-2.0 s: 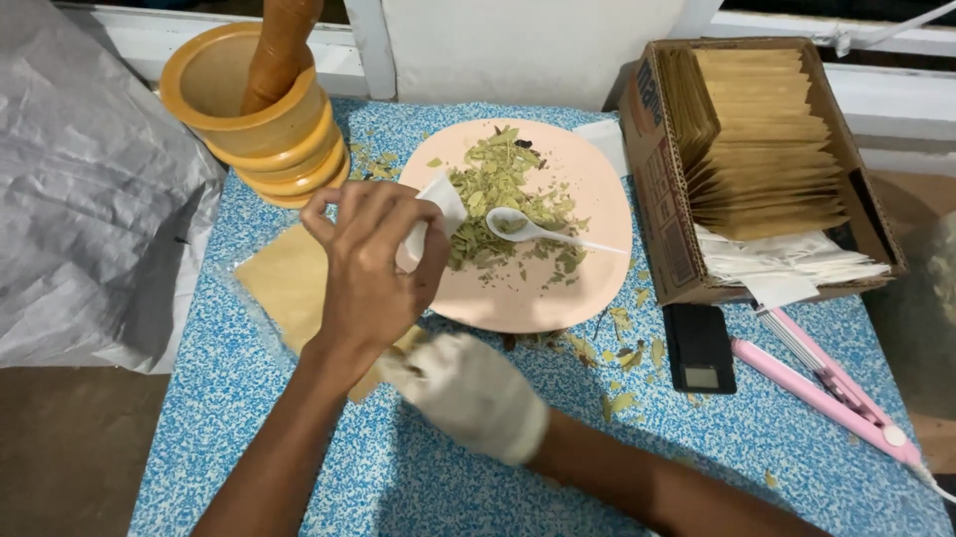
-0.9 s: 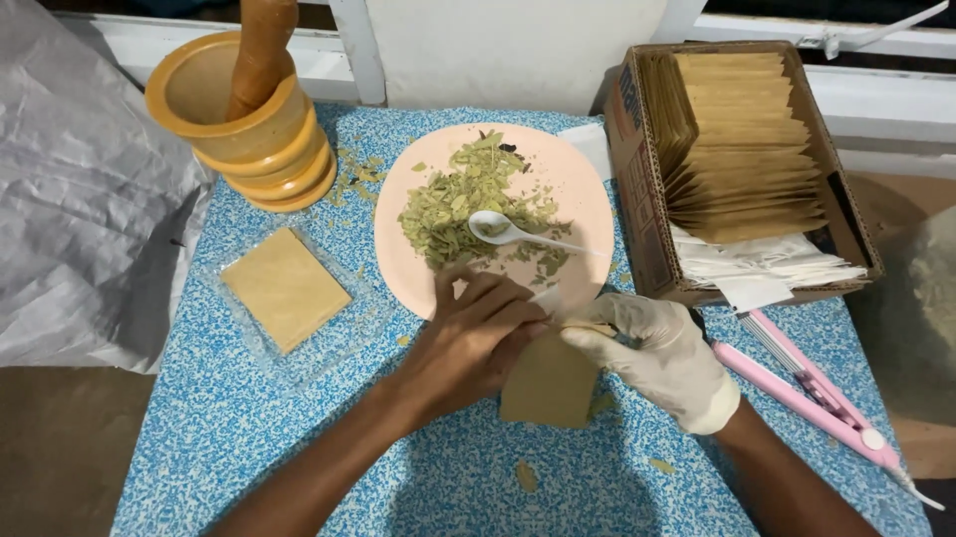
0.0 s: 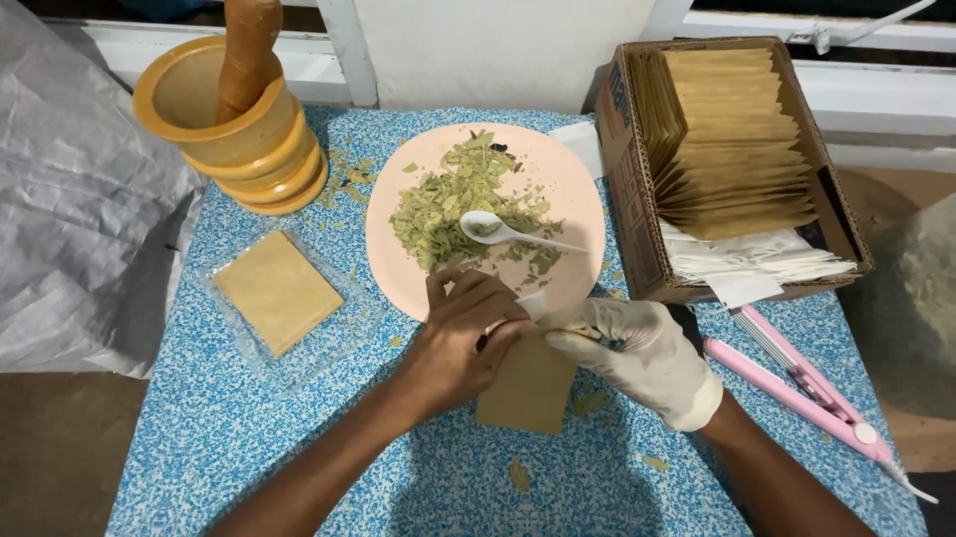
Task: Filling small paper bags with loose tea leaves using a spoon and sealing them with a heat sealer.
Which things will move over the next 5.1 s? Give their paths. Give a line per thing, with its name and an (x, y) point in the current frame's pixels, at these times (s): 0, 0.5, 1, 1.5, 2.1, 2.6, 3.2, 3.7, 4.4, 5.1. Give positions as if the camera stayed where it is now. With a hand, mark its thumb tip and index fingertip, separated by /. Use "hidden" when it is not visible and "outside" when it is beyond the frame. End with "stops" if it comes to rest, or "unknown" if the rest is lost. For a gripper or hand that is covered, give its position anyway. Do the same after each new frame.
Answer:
brown paper envelope: (529, 382) (529, 382) (535, 397) (529, 407) (565, 207) (517, 275) (508, 271) (507, 230) (521, 263) (514, 260)
white filled tea bag: (523, 310) (523, 311) (529, 326) (529, 333) (461, 264) (475, 292) (477, 304) (478, 281) (434, 265) (435, 252)
left hand: (533, 323)/(529, 326) (535, 328)/(525, 328) (542, 347)/(532, 348) (542, 354)/(532, 354) (478, 276)/(466, 276) (511, 296)/(487, 295) (499, 295)/(492, 302) (492, 291)/(481, 291) (459, 265)/(458, 275) (444, 255)/(451, 261)
right hand: (543, 324)/(544, 337) (546, 323)/(547, 336) (551, 347)/(546, 350) (553, 359)/(540, 357) (583, 259)/(591, 260) (528, 320)/(538, 287) (527, 290)/(527, 278) (543, 286)/(549, 280) (601, 278)/(585, 258) (566, 275)/(575, 260)

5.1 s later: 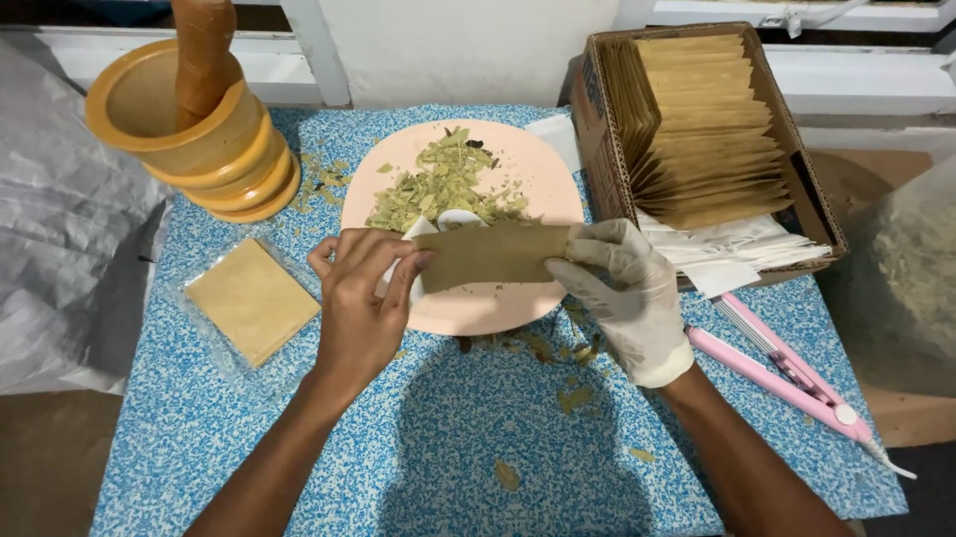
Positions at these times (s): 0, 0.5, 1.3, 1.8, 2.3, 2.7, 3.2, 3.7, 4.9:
brown paper envelope: (493, 257) (491, 256) (493, 257) (497, 261) (495, 269) (495, 271) (493, 275) (499, 277) (520, 257)
white filled tea bag: (412, 252) (413, 255) (419, 261) (417, 260) (417, 244) (417, 243) (418, 245) (421, 247) (429, 266)
left hand: (422, 255)/(429, 261) (420, 256)/(429, 262) (425, 255)/(432, 269) (427, 252)/(434, 262) (419, 247)/(427, 249) (414, 248)/(429, 250) (415, 252)/(427, 253) (423, 255)/(429, 254) (445, 267)/(449, 270)
right hand: (546, 270)/(554, 254) (546, 268)/(551, 253) (543, 271)/(537, 245) (576, 282)/(555, 255) (556, 282)/(544, 267) (566, 278)/(544, 263) (557, 288)/(548, 270) (555, 296)/(544, 275) (560, 274)/(551, 252)

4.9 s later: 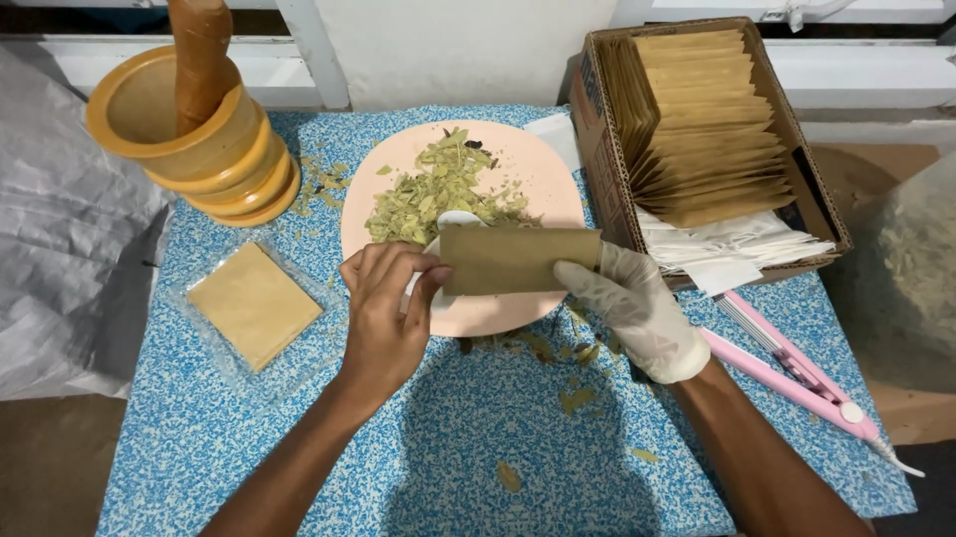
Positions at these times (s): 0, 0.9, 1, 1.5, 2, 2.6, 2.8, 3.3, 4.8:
brown paper envelope: (518, 260) (523, 262) (522, 261) (515, 274) (512, 273) (505, 276) (501, 276) (498, 279) (459, 335)
white filled tea bag: (427, 270) (427, 269) (427, 265) (427, 256) (421, 260) (419, 259) (415, 252) (412, 253) (505, 279)
left hand: (443, 271)/(447, 274) (449, 272)/(448, 273) (442, 269)/(445, 266) (431, 261)/(437, 262) (429, 263)/(436, 264) (425, 264)/(431, 266) (420, 263)/(426, 261) (418, 263)/(423, 260) (517, 397)/(510, 284)
right hand: (559, 275)/(550, 253) (575, 284)/(566, 267) (582, 292)/(553, 276) (571, 308)/(536, 282) (564, 329)/(532, 292) (559, 352)/(532, 302) (556, 359)/(529, 303) (563, 364)/(534, 320) (511, 420)/(465, 328)

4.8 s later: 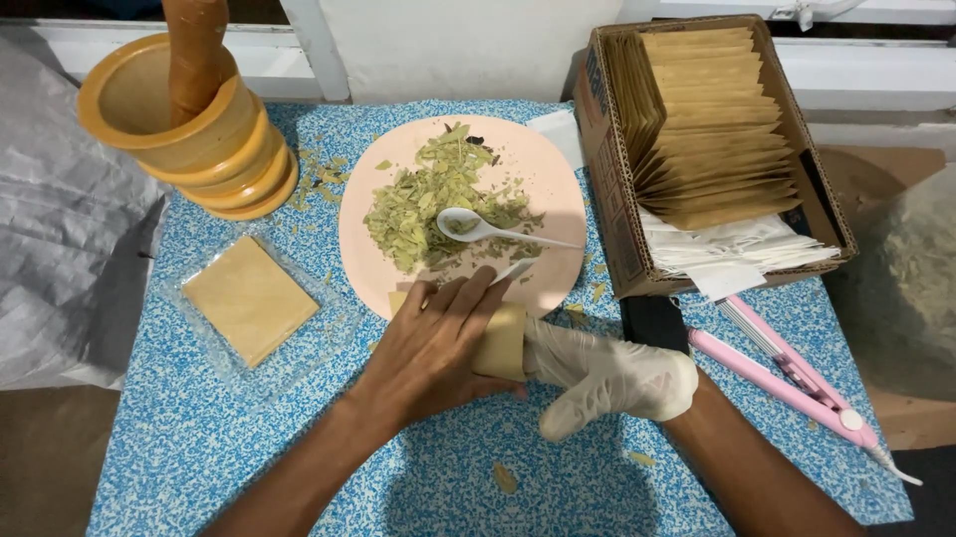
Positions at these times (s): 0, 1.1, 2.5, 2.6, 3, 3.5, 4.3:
brown paper envelope: (460, 331) (464, 333) (456, 326) (455, 314) (446, 292) stops
white filled tea bag: (508, 274) (512, 280) (551, 266) (554, 262) (558, 251) (543, 267) (534, 277)
left hand: (517, 394)/(513, 280) (526, 403)/(523, 285) (514, 386)/(500, 284) (515, 375)/(488, 271) (512, 345)/(452, 242) (515, 336)/(452, 248) (512, 331)/(449, 245)
right hand: (513, 418)/(467, 324) (534, 290)/(534, 248) (533, 272)/(533, 257) (538, 268)/(539, 242) (564, 264)/(565, 230) (542, 292)/(532, 242) (527, 298)/(506, 272)

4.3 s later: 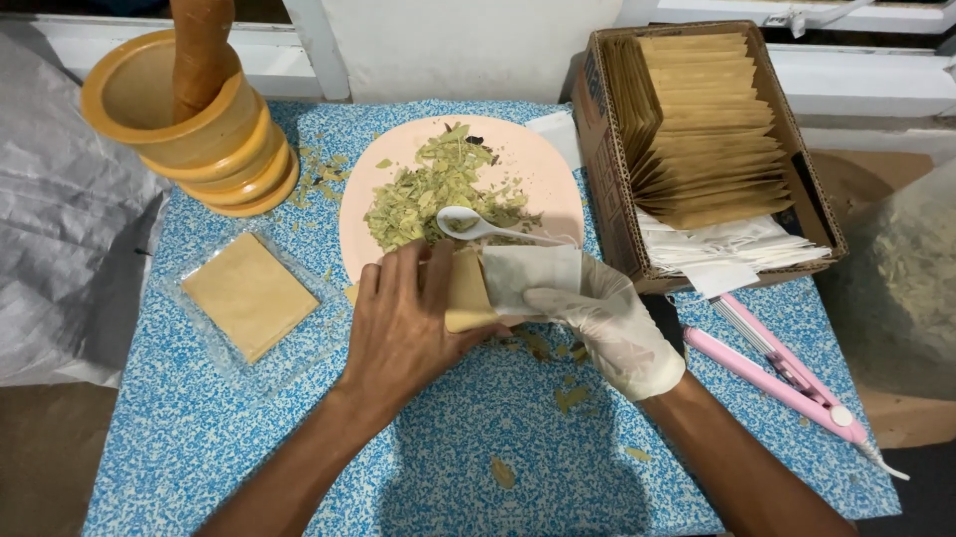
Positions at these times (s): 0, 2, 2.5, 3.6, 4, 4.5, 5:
brown paper envelope: (439, 294) (439, 303) (443, 310) stops
white filled tea bag: (532, 279) (520, 300) (521, 309) stops
left hand: (509, 332)/(447, 247) (508, 351)/(470, 249) (499, 354)/(480, 260) (499, 359)/(481, 257) (499, 361)/(484, 263) stops
right hand: (524, 299)/(504, 274) (540, 288)/(529, 273) (523, 278)/(516, 264) (512, 291)/(510, 261) (499, 312)/(505, 264) (522, 276)/(512, 254) (527, 290)/(508, 268)

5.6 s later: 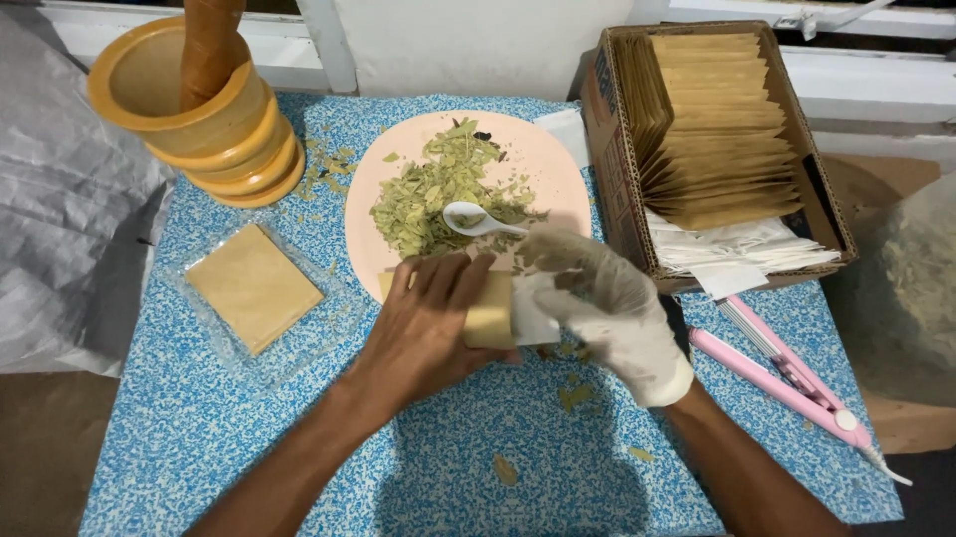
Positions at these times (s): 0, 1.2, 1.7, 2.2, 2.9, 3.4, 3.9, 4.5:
brown paper envelope: (451, 309) (459, 320) (458, 326) (470, 336) stops
white filled tea bag: (529, 309) (515, 337) hidden hidden hidden hidden hidden hidden
left hand: (509, 363)/(494, 258) (507, 400)/(497, 273) (506, 409)/(496, 281) (511, 416)/(509, 295) (515, 418)/(519, 302) (525, 408)/(513, 303) stops
right hand: (530, 290)/(526, 242) (523, 315)/(504, 310) (526, 351)/(494, 346) (534, 375)/(550, 277) (513, 359)/(537, 288) (513, 347)/(525, 302) (512, 337)/(503, 316) (524, 325)/(487, 322)

